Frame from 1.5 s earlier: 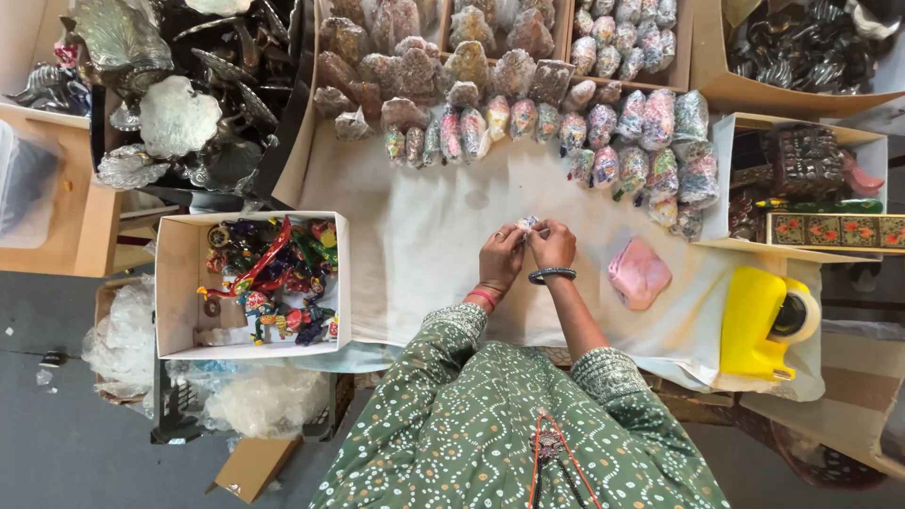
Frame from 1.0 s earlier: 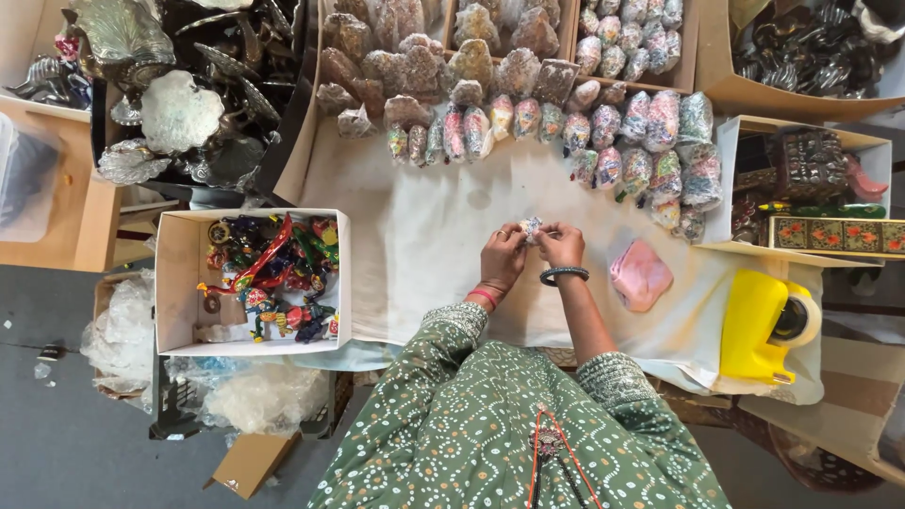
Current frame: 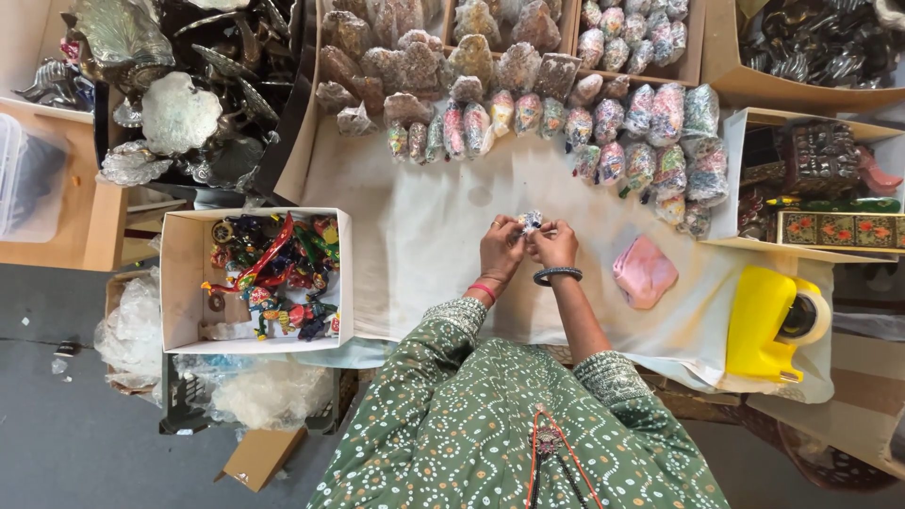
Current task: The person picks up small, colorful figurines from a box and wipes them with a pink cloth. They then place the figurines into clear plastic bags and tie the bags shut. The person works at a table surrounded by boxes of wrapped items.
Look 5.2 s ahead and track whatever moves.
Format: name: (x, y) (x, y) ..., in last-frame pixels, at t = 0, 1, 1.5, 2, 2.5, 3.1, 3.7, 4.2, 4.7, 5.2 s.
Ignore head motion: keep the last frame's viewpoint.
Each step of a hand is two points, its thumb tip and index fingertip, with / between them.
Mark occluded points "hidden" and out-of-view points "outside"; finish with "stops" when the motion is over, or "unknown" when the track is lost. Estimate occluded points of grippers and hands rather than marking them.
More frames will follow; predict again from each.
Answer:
right hand: (532, 230)/(544, 229) (528, 226)/(531, 223) (525, 228)/(527, 223) (528, 227)/(536, 228) (530, 224)/(534, 229) (529, 231)/(535, 222) (530, 231)/(532, 227) (553, 233)/(550, 231) (754, 366)/(753, 365) (779, 371)/(779, 373)

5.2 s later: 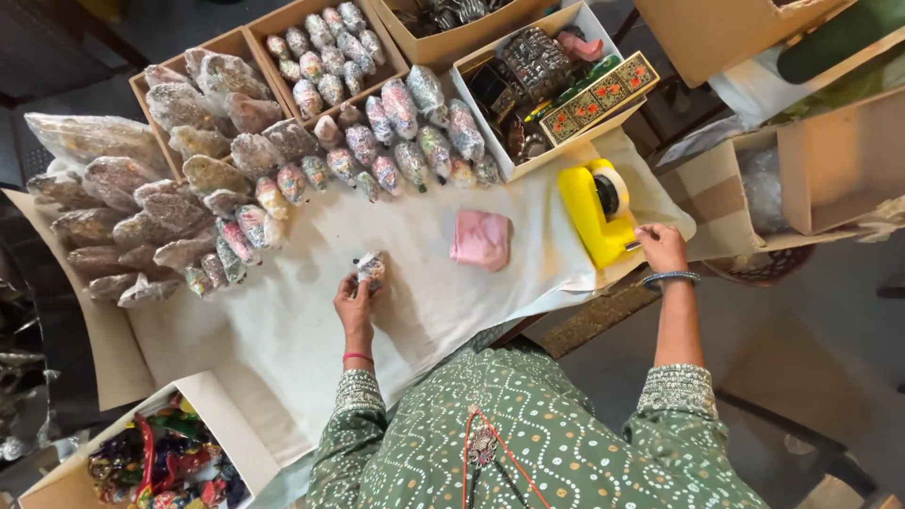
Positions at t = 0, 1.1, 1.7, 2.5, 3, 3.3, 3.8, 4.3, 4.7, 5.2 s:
small figurine in clear plastic wrap: (371, 269) (375, 268) (368, 278) (358, 292) (365, 282) (356, 283) (365, 284) (364, 288) (364, 288) (361, 272)
left hand: (366, 278)/(361, 271) (371, 276)/(366, 268) (376, 279)/(369, 274) (381, 291)/(369, 281) (377, 292)/(367, 281) (367, 292)/(363, 279) (370, 291)/(352, 268) (370, 283)/(362, 268) (377, 287)/(368, 272) (378, 275)/(366, 262)
right hand: (636, 229)/(640, 230) (641, 248)/(640, 245) (406, 278)/(410, 275) (372, 284)/(374, 272) (376, 280)/(389, 253) (391, 263)/(396, 248) (382, 289)/(380, 269) (383, 289)/(371, 265) (388, 284)/(374, 264) (395, 267)/(385, 235)

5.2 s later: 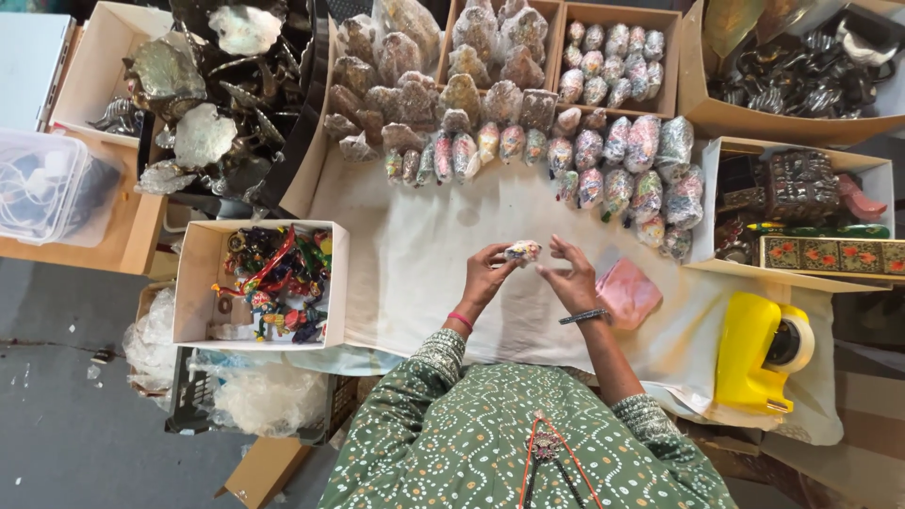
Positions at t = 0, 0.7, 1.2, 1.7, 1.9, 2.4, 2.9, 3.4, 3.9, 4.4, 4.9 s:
small figurine in clear plastic wrap: (523, 252) (536, 224) (541, 181) (546, 178) (546, 179) (541, 169) stops
pink cloth: (628, 294) (628, 294) (628, 294) (628, 294) (628, 294) (622, 289) (512, 242) (476, 316) (591, 256) stops
teal painted elephant figurine: (263, 305) (263, 305) (263, 305) (263, 305) (263, 305) (263, 305) (263, 305) (263, 305) (263, 305) (252, 294) (236, 292)
left hand: (521, 263)/(518, 247) (503, 267)/(500, 244) (475, 284)/(481, 276) (478, 284)/(485, 276) (478, 284)/(485, 276) (475, 282)/(482, 275) (466, 321)/(473, 310) (400, 311)/(398, 299) (262, 327)/(259, 322) (267, 288)/(244, 290) (260, 293)/(243, 274)
right hand: (539, 267)/(551, 236) (531, 231)/(545, 218) (537, 191)/(551, 180) (538, 189)/(553, 190) (536, 192)/(554, 189) (595, 297)/(632, 267) (517, 255)/(519, 240) (486, 320)/(472, 307) (568, 275)/(584, 256) (577, 273)/(591, 257) (576, 270)/(590, 255)

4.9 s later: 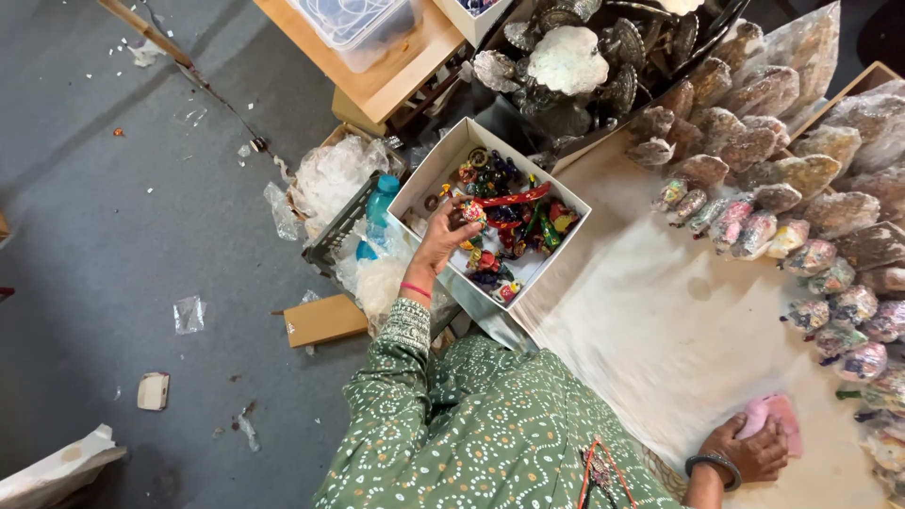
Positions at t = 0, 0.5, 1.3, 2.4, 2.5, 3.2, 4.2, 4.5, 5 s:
teal painted elephant figurine: (468, 212) (448, 203) hidden (420, 197) (421, 204) hidden hidden hidden hidden
dark blue and red elephant figurine: hidden hidden hidden hidden hidden hidden (506, 217) (477, 222) (583, 270)
long red painted figurine: (512, 199) (512, 199) (527, 192) (472, 184) stops
left hand: (478, 226)/(473, 199) (457, 208)/(444, 196) (507, 188)/(500, 166) (428, 193)/(414, 195) (429, 195)/(416, 193) (509, 227)/(511, 205) (502, 223)/(496, 200) (467, 223)/(470, 204) (585, 277)/(583, 249)

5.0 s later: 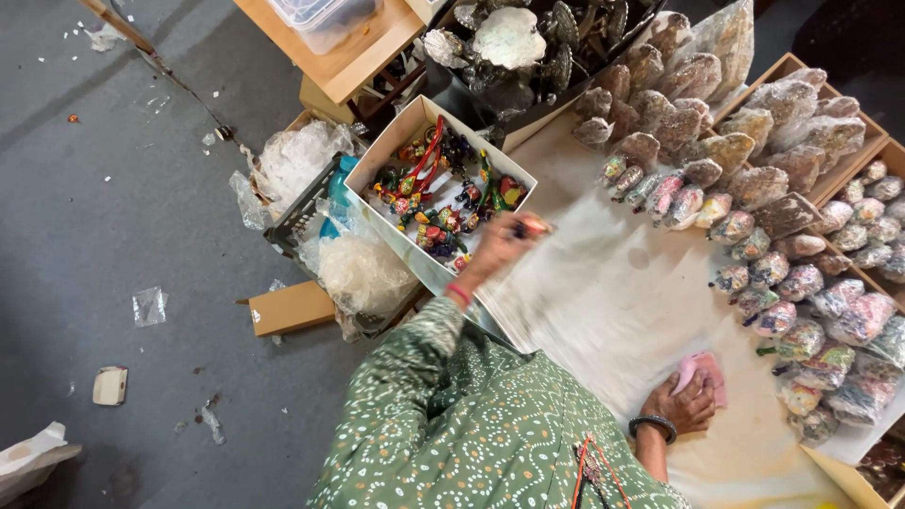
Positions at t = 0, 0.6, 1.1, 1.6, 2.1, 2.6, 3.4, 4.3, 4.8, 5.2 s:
pink cloth: (700, 378) (701, 379) (700, 389) (701, 390) (687, 381) (663, 312) (700, 350) (667, 368) (689, 341) (666, 332)
black and orange elephant figurine: hidden hidden hidden (430, 154) (567, 248) (625, 322) (658, 349) (638, 318) (667, 328) (643, 318)
dark blue and red elephant figurine: (529, 229) (482, 191) (460, 186) stops
left hand: (536, 243)/(534, 217) (486, 187)/(478, 182) (460, 151)/(462, 149) (441, 157)/(438, 153) (544, 239)/(547, 238) (628, 316)/(629, 322) (673, 322)/(690, 341) (635, 287)/(646, 312) (659, 338)/(668, 333) (643, 309)/(661, 308)
right hand: (674, 373)/(698, 371) (678, 379)/(700, 372) (676, 390)/(699, 383) (675, 392)/(697, 385) (672, 380)/(690, 375) (651, 319)/(675, 305) (694, 358)/(710, 346) (659, 386)/(673, 367) (696, 331)/(694, 331) (655, 326)/(683, 321)

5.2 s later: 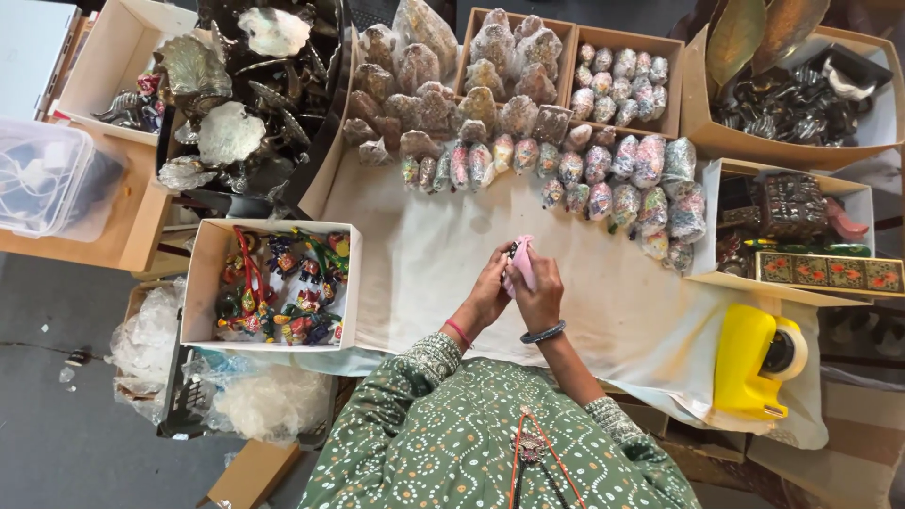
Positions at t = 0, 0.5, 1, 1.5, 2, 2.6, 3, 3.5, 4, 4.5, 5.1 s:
pink cloth: (520, 264) (527, 264) (522, 273) (505, 289) (532, 255) (522, 265) (519, 265) (528, 259) (531, 259) (525, 282) (513, 262)
black and orange elephant figurine: (509, 259) (501, 263) (500, 271) (490, 263) (511, 254) (501, 261) (503, 253) (511, 246) (513, 247) (507, 256) (500, 271)
left hand: (503, 252)/(516, 240) (483, 235)/(516, 247) (484, 241)/(515, 248) (475, 246)/(494, 248) (515, 265)/(505, 251) (509, 263)/(499, 249) (504, 260)/(496, 246) (507, 258)/(504, 244) (504, 258)/(505, 245) (499, 246)/(511, 242) (491, 241)/(505, 272)
right hand: (510, 265)/(526, 246) (528, 273)/(528, 244) (516, 276)/(515, 267) (509, 303)/(497, 281) (521, 258)/(530, 236) (521, 281)/(513, 252) (522, 283)/(511, 255) (526, 255)/(534, 229) (517, 267)/(529, 243) (521, 288)/(527, 270) (518, 250)/(513, 237)

